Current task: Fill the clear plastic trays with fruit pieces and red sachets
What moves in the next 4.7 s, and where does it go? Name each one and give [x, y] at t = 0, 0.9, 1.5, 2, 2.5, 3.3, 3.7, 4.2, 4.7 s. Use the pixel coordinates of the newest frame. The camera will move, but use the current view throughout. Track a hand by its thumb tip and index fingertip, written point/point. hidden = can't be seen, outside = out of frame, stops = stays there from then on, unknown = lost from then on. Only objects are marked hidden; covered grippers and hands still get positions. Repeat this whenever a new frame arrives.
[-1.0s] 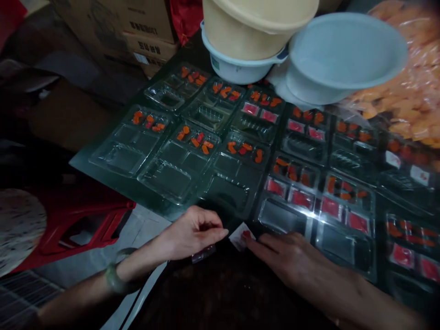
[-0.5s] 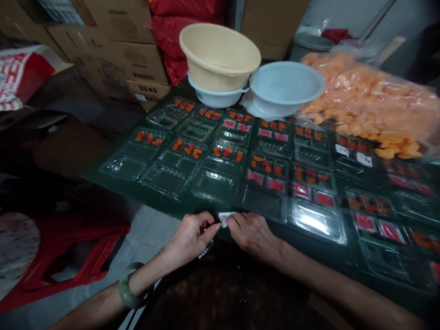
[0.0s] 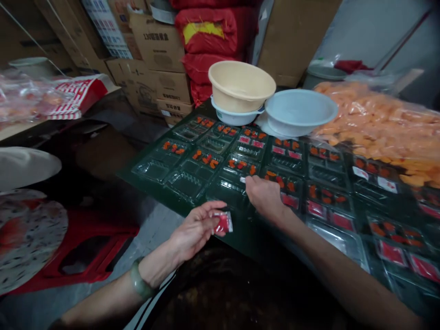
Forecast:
red sachet: [223, 222] [228, 195] [231, 197] [231, 176] [229, 177] [225, 178] stops
white sachet with red print: [243, 180] [240, 177] [241, 174] [260, 174] [271, 175] [315, 165] [331, 120] [313, 109] [303, 125]
cream plastic basin: [241, 85] [241, 85] [241, 85] [241, 85] [241, 85] [242, 82] [250, 71] [246, 76] [240, 81]
left hand: [226, 217]/[226, 205] [227, 192]/[224, 190] [227, 193]/[229, 196] [226, 170]/[226, 172] [234, 176]/[231, 180] [228, 90]/[229, 94] [239, 100]/[235, 95] [234, 97]/[232, 97] [226, 90]/[209, 77]
right hand: [251, 184]/[250, 187] [243, 180]/[246, 183] [245, 176]/[245, 179] [263, 177]/[262, 180] [276, 180]/[271, 184] [317, 169]/[308, 173] [330, 122]/[329, 129] [315, 108]/[314, 111] [307, 127]/[304, 130]

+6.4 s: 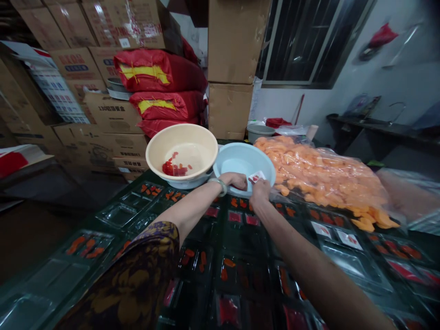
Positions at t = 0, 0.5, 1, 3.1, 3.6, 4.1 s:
white sachet with red print: [257, 178] [260, 177] [262, 172] hidden [244, 176] hidden
bunch of red sachets: hidden [240, 185] [228, 169] hidden [211, 209] outside
red sachet: hidden hidden hidden hidden [235, 170] [177, 208]
left hand: [248, 189]/[244, 189] [244, 192]/[249, 189] [241, 169]/[239, 165] unknown
right hand: [259, 178]/[254, 177] [263, 179]/[260, 178] [266, 173]/[263, 174] [231, 184]/[231, 182] [234, 170]/[239, 170] [179, 206]/[181, 207]

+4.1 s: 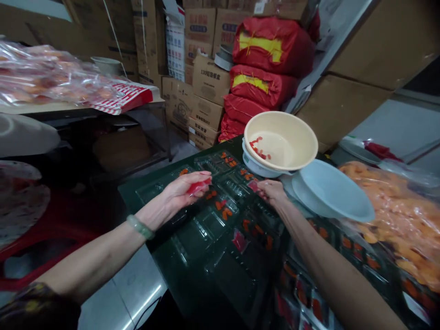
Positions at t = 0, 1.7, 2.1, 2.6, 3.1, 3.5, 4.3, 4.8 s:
white sachet with red print: hidden hidden hidden [233, 168] [228, 173] [225, 177] [210, 182] [199, 186]
bunch of red sachets: [197, 187] [190, 202] [191, 198] [188, 203] [182, 192] [169, 193] [164, 185] [182, 188]
red sachet: [254, 185] hidden hidden hidden hidden hidden hidden [245, 188]
red sachet: hidden hidden hidden [216, 169] hidden hidden hidden [213, 159]
red sachet: hidden hidden hidden hidden hidden [211, 167] [209, 159] [220, 165]
left hand: [208, 179]/[210, 174] [194, 193]/[197, 185] [198, 192]/[197, 180] [197, 191]/[197, 188] [188, 182]/[186, 173] [178, 178]/[176, 175] [165, 170]/[164, 166] [186, 181]/[183, 183]
right hand: [256, 185]/[259, 186] [244, 177]/[244, 176] [222, 173]/[224, 183] [221, 169]/[225, 173] [208, 164]/[212, 174] [213, 168]/[218, 170] [212, 164]/[212, 166] [186, 183]/[190, 188]

